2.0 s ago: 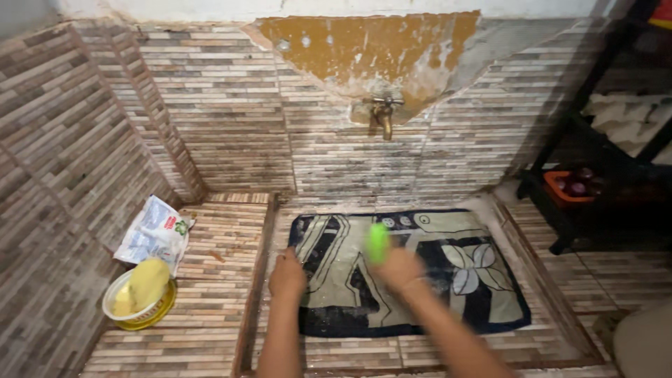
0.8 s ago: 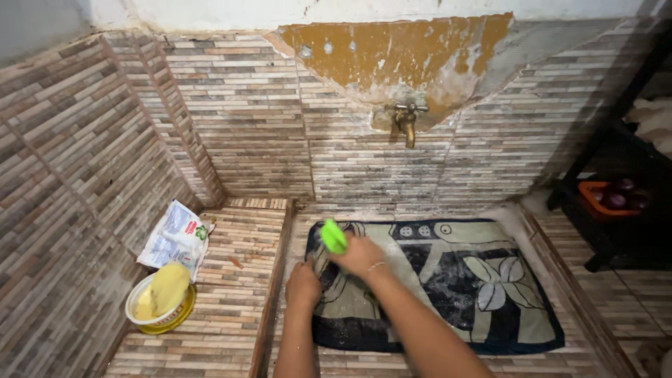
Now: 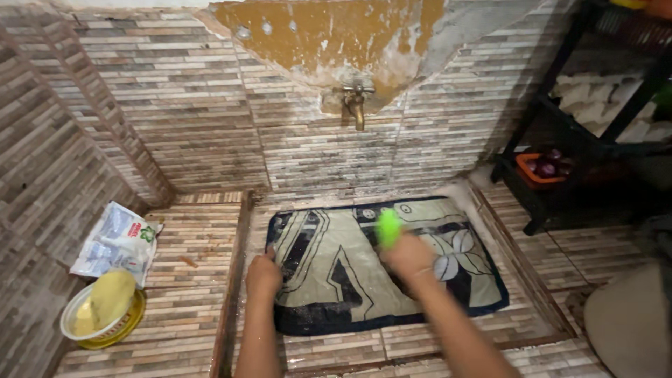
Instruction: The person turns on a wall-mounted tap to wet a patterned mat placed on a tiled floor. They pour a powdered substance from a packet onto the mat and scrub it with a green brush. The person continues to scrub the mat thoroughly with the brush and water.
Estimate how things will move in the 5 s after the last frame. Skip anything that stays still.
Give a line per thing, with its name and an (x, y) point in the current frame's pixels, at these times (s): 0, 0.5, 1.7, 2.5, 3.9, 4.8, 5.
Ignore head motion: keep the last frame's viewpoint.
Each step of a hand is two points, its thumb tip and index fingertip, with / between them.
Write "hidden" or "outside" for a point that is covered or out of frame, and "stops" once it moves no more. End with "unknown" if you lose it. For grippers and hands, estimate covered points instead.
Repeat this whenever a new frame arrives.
green scrub brush: (390, 230) (393, 239) (331, 278) (433, 258) (458, 244) (416, 233) (470, 219)
left hand: (270, 259)/(273, 249) (269, 261)/(271, 249) (270, 261)/(256, 255) (273, 262)/(262, 265) stops
right hand: (379, 247)/(399, 239) (386, 256)/(402, 238) (327, 303)/(344, 270) (423, 276)/(442, 247) (450, 262)/(470, 250) (410, 250)/(428, 232) (447, 229)/(469, 222)

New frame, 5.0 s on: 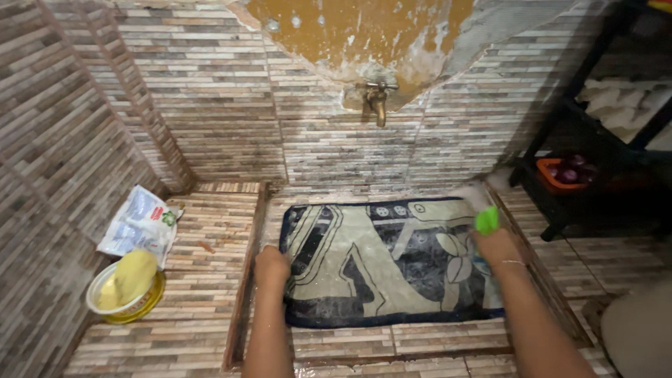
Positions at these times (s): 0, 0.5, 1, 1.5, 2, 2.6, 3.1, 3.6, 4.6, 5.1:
green scrub brush: (487, 223) (475, 212) (356, 219) (454, 204) (300, 218) (458, 206) (342, 261) (480, 239) (461, 264) (337, 326)
left hand: (287, 253)/(276, 256) (334, 273)/(308, 237) (343, 285)/(308, 237) (335, 254)/(308, 236) (309, 232)/(277, 225) (301, 225)/(282, 232) (308, 230)/(291, 232) (300, 228)/(300, 240) (310, 242)/(301, 236) (312, 246)/(301, 237)
right hand: (463, 232)/(485, 226) (460, 223)/(485, 216) (352, 236)/(363, 216) (443, 216)/(465, 212) (300, 233)/(310, 219) (443, 221)/(467, 213) (339, 281)/(351, 250) (469, 253)/(494, 242) (465, 287)/(471, 262) (355, 348)/(336, 309)

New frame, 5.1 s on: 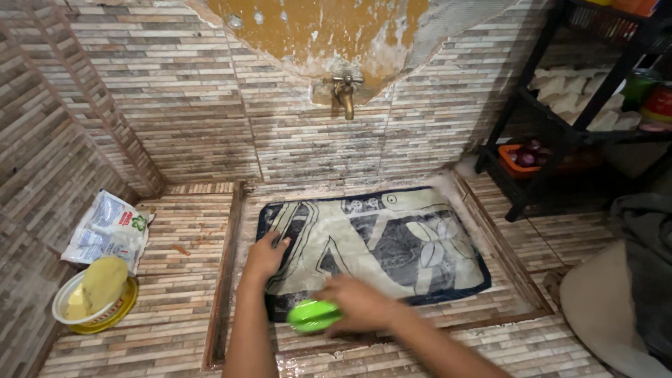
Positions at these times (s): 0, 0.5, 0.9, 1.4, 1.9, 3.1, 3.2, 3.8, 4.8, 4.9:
green scrub brush: (314, 316) (407, 279) (420, 283) (296, 313) (459, 242) (433, 214) (426, 215) (441, 216) (372, 230) (355, 244)
left hand: (288, 241)/(276, 233) (292, 251)/(275, 231) (290, 245)/(275, 233) (286, 246)/(275, 233) (286, 241)/(277, 232) (296, 264)/(282, 237) (297, 265)/(283, 241) (307, 256)/(279, 232) stops
right hand: (333, 335)/(312, 299) (419, 302)/(402, 265) (436, 306)/(412, 271) (313, 336)/(295, 297) (449, 260)/(466, 250) (421, 228)/(441, 218) (413, 229)/(433, 221) (424, 226)/(444, 219) (370, 249)/(376, 229) (361, 261)/(363, 236)

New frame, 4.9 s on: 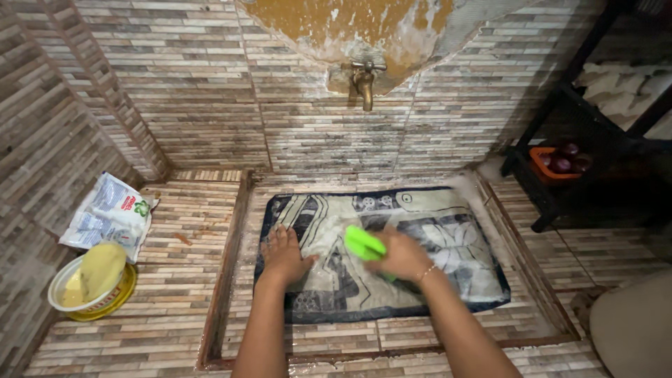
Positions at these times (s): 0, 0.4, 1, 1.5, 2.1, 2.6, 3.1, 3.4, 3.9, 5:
green scrub brush: (365, 245) (383, 245) (373, 237) (368, 198) (454, 189) (279, 207) (398, 200) (430, 219) (420, 232) (337, 276)
left hand: (317, 257)/(288, 228) (319, 257)/(289, 227) (319, 259)/(287, 227) (321, 266)/(285, 226) (327, 271)/(288, 225) (321, 273)/(282, 225) (324, 271)/(279, 227) (321, 266)/(283, 228) (307, 255)/(289, 231) (292, 258)/(257, 254)
right hand: (371, 264)/(374, 237) (384, 264)/(385, 244) (374, 259)/(377, 238) (357, 213)/(375, 207) (440, 201)/(463, 195) (281, 226)/(296, 206) (390, 217)/(409, 202) (414, 234)/(435, 226) (409, 250)/(431, 224) (336, 300)/(350, 273)

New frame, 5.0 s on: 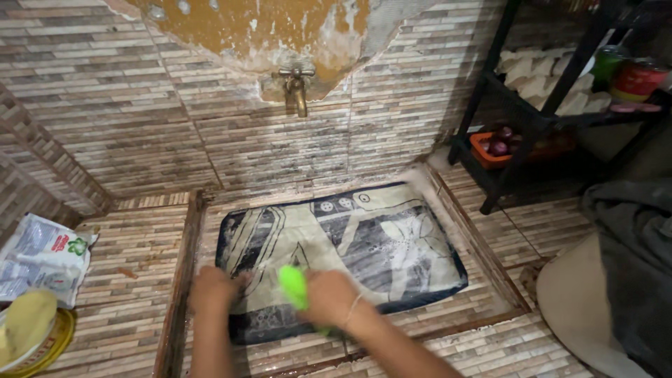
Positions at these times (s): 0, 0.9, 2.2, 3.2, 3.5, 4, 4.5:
green scrub brush: (295, 289) (373, 256) (299, 325) (433, 244) (433, 244) (413, 231) (287, 282)
left hand: (251, 277)/(214, 278) (214, 276)/(215, 275) (212, 276)/(214, 276) (237, 260)/(223, 248) (265, 265)/(258, 251) (286, 291)/(247, 252) (260, 275)/(249, 253)
right hand: (297, 314)/(310, 283) (370, 280)/(388, 270) (325, 345)/(288, 308) (380, 225)/(380, 210) (381, 222)/(376, 211) (401, 251)/(411, 214) (296, 310)/(299, 260)

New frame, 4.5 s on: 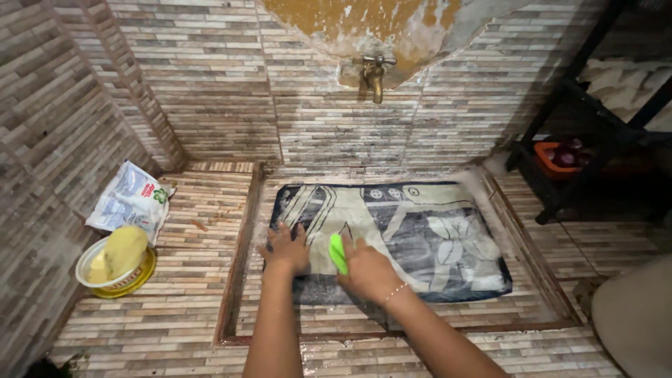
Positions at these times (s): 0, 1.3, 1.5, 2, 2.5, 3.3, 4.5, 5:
green scrub brush: (339, 254) (389, 219) (308, 254) (319, 255) (289, 265) (308, 186) (429, 209) (401, 234)
left hand: (309, 247)/(300, 224) (284, 211)/(284, 214) (268, 206)/(273, 210) (242, 208)/(256, 205) (244, 207)/(256, 204) (302, 230)/(280, 220) (316, 251)/(291, 220) (315, 248)/(291, 221)
right hand: (342, 283)/(349, 237) (376, 234)/(397, 227) (302, 276)/(323, 261) (317, 278)/(333, 255) (292, 287)/(296, 261) (303, 202)/(317, 186) (420, 226)/(437, 219) (391, 252)/(407, 246)

